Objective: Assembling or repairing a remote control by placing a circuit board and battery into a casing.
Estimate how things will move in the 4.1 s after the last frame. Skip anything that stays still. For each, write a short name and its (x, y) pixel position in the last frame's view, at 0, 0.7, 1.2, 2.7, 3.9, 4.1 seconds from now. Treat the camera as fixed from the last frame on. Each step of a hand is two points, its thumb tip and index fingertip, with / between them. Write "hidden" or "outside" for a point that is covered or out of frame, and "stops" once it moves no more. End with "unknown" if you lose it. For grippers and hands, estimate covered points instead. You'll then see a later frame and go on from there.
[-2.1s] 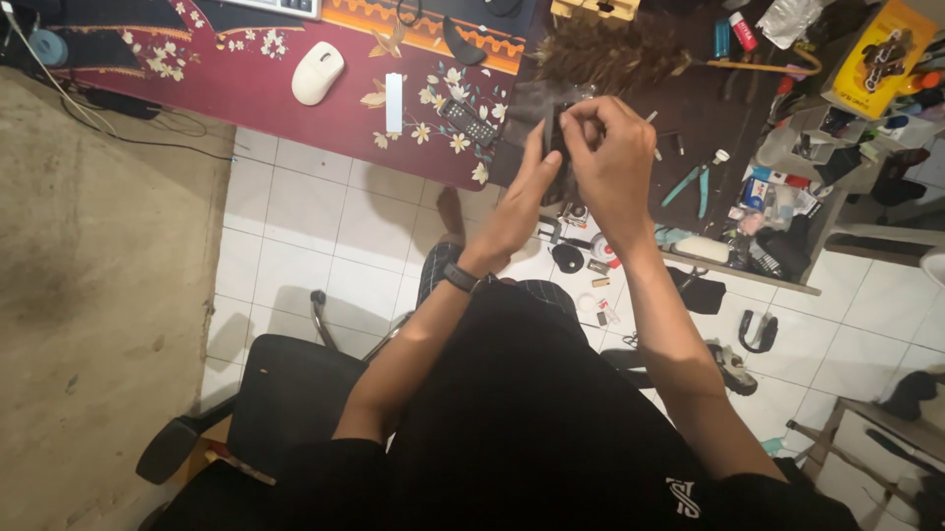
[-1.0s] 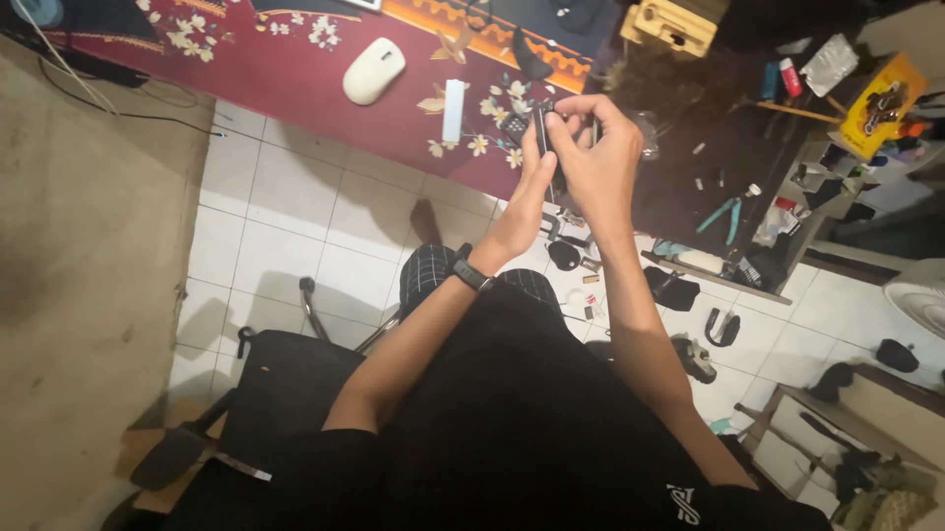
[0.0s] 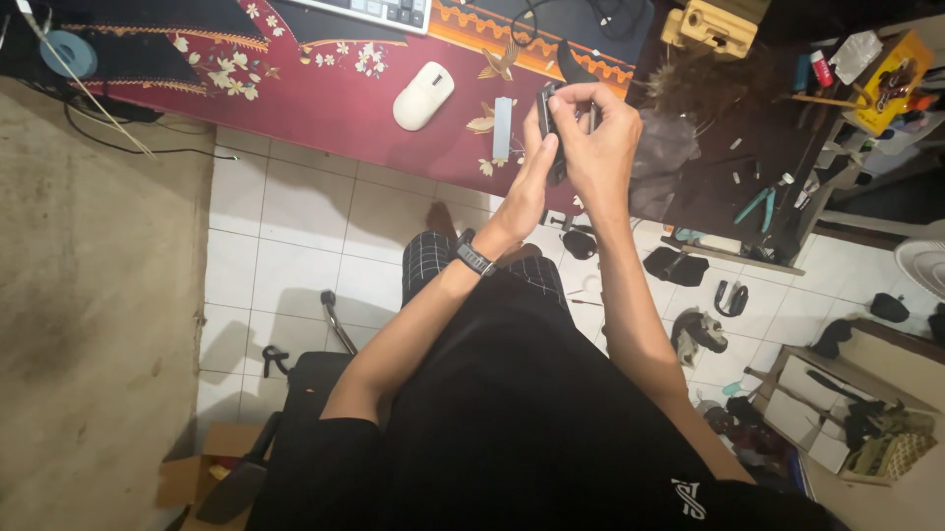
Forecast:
slim open metal casing with circuit board: (551, 130) (547, 123) (549, 123) (564, 159) stops
left hand: (550, 138)/(548, 93) (546, 136)/(547, 88) (541, 132)/(549, 88) (545, 159)/(573, 110) stops
right hand: (558, 99)/(562, 96) (555, 95)/(559, 92) (564, 95)/(567, 95) (555, 124)/(557, 105) stops

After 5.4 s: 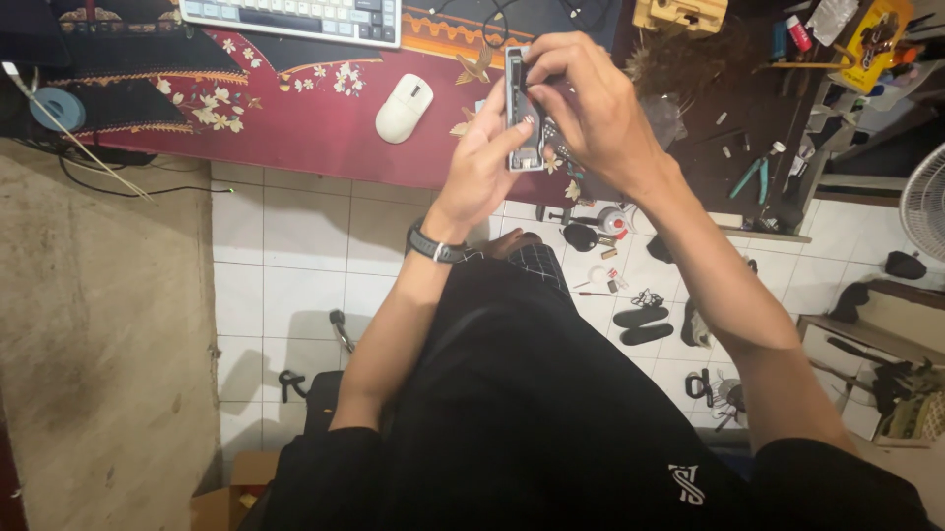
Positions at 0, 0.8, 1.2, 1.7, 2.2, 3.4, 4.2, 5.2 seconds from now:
slim open metal casing with circuit board: (521, 109) (518, 113) (514, 110) (512, 100) (512, 87) (525, 99) (529, 103) (501, 79)
left hand: (526, 122)/(530, 66) (507, 93)/(534, 69) (490, 76)/(529, 44) (486, 75)/(521, 35) (525, 119)/(521, 39) (526, 128)/(533, 48) (528, 129)/(536, 46) (509, 95)/(508, 32)
right hand: (537, 90)/(540, 73) (534, 89)/(541, 72) (525, 102)/(532, 85) (541, 88)/(548, 74) (532, 84)/(538, 71) (549, 88)/(552, 74) (558, 101)/(560, 88) (519, 112)/(505, 62)

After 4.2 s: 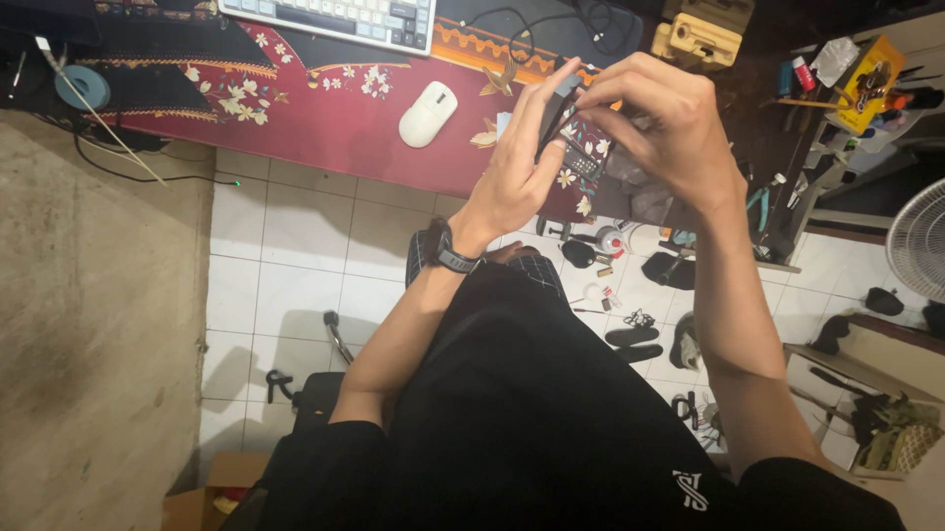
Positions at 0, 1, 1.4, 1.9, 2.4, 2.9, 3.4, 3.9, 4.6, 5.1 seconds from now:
slim open metal casing with circuit board: (558, 117) (532, 92) (514, 120) (457, 142) (469, 136) (485, 115) (488, 118) (490, 117) (495, 123) (495, 122)
thin precision screwdriver: hidden hidden hidden hidden hidden (536, 110) (529, 113) (533, 114) (547, 123) (546, 126)
left hand: (554, 141)/(570, 63) (537, 107)/(541, 47) (518, 110)/(522, 57) (461, 133)/(462, 93) (474, 134)/(474, 88) (488, 125)/(484, 70) (491, 128)/(488, 73) (492, 132)/(491, 74) (496, 136)/(496, 78) (497, 136)/(498, 80)
right hand: (587, 116)/(591, 103) (547, 124)/(539, 75) (633, 89)/(626, 64) (571, 143)/(573, 143) (555, 94)/(559, 92) (542, 120)/(542, 103) (539, 125)/(538, 106) (537, 123)/(536, 106) (533, 122)/(553, 113) (532, 124)/(552, 119)

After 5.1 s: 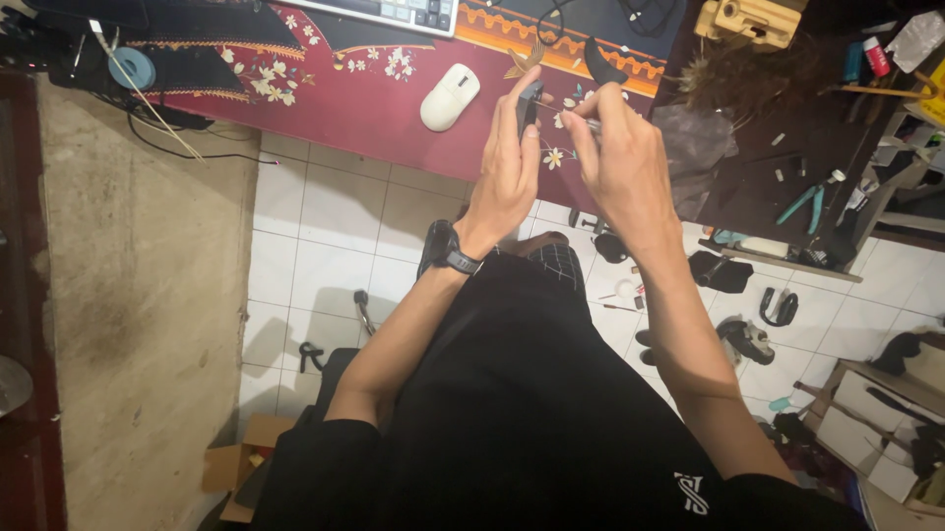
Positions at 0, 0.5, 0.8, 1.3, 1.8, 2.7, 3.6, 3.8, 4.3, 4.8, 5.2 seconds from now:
slim open metal casing with circuit board: (527, 114) (529, 114) (535, 116) (537, 124) (524, 172) (502, 200) (722, 224) (723, 218) (714, 219) (717, 224) (729, 234)
flat grey cover plate: (536, 129) (536, 129) (536, 129) (536, 129) (536, 129) (550, 140) (774, 204) (776, 179) (782, 225) (773, 232) (792, 229)
thin precision screwdriver: (580, 119) (575, 117) (571, 117) (565, 124) (563, 153) hidden hidden hidden hidden (854, 209) (863, 204)
left hand: (528, 128)/(533, 68) (529, 129)/(534, 70) (534, 132)/(542, 74) (535, 142)/(547, 91) (521, 182)/(531, 143) (497, 198)/(499, 177) (714, 223)/(719, 187) (711, 218)/(711, 183) (713, 209)/(715, 196) (747, 252)/(718, 204) (724, 229)/(726, 201)
right hand: (565, 117)/(587, 112) (563, 115)/(586, 119) (565, 119)/(574, 111) (566, 132)/(561, 126) (553, 173)/(547, 172) (572, 144)/(575, 137) (795, 176)/(799, 159) (809, 177)/(809, 167) (802, 216)/(805, 210) (820, 216)/(836, 184) (812, 209)/(810, 190)

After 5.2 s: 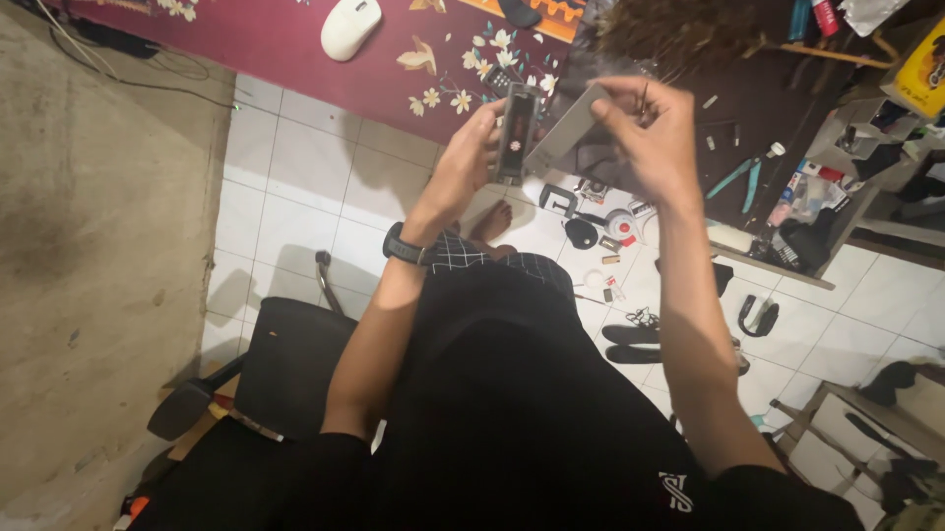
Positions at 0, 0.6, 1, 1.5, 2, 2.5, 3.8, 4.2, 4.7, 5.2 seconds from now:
slim open metal casing with circuit board: (515, 134) (523, 139) (529, 143) (512, 107) (520, 111) (530, 141) (520, 151) (515, 151) (514, 154) (526, 155)
flat grey cover plate: (570, 125) (551, 126) (567, 105) (545, 116) (550, 112) (552, 142) (526, 153) (517, 151) (518, 153) (531, 155)
thin precision screwdriver: (645, 100) hidden hidden hidden (602, 130) hidden hidden hidden hidden hidden
left hand: (496, 121)/(518, 99) (518, 153)/(529, 109) (528, 147)/(537, 105) (519, 112)/(506, 74) (509, 102)/(519, 78) (515, 124)/(536, 105) (524, 144)/(536, 111) (524, 134)/(542, 120) (526, 138)/(543, 125) (536, 143)/(542, 100)
right hand: (594, 104)/(595, 86) (566, 109)/(573, 87) (591, 87)/(591, 55) (569, 143)/(582, 137) (555, 142)/(560, 113) (546, 159)/(547, 141) (537, 191)/(512, 101) (533, 144)/(521, 103) (533, 114)/(535, 100) (541, 111)/(549, 103)

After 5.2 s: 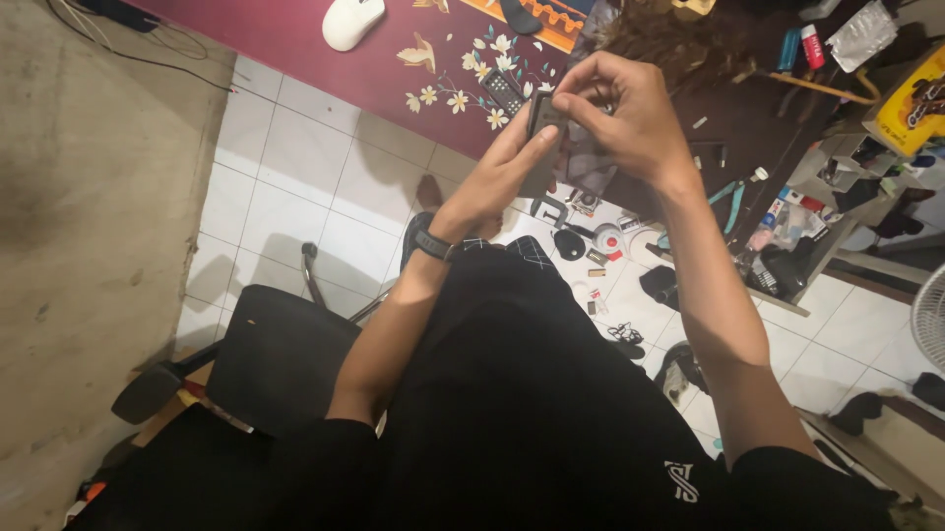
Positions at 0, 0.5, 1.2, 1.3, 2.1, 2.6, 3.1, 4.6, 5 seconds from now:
slim open metal casing with circuit board: (539, 145) (544, 135) (407, 153) (390, 146) (312, 77) (327, 58) (329, 55) (320, 15) (312, 3)
flat grey cover plate: (543, 145) (545, 135) (408, 153) (392, 146) (313, 77) (327, 58) (329, 55) (321, 15) (314, 3)
left hand: (549, 132)/(557, 92) (550, 120)/(564, 89) (406, 133)/(418, 116) (387, 125)/(399, 109) (308, 52)/(332, 48) (324, 35)/(350, 32) (325, 30)/(353, 30) outside outside
right hand: (557, 100)/(565, 93) (565, 102)/(567, 82) (526, 70)/(528, 63) (509, 53)/(512, 47) (482, 48)/(479, 35) (478, 49)/(481, 45) (471, 52)/(473, 47) outside outside

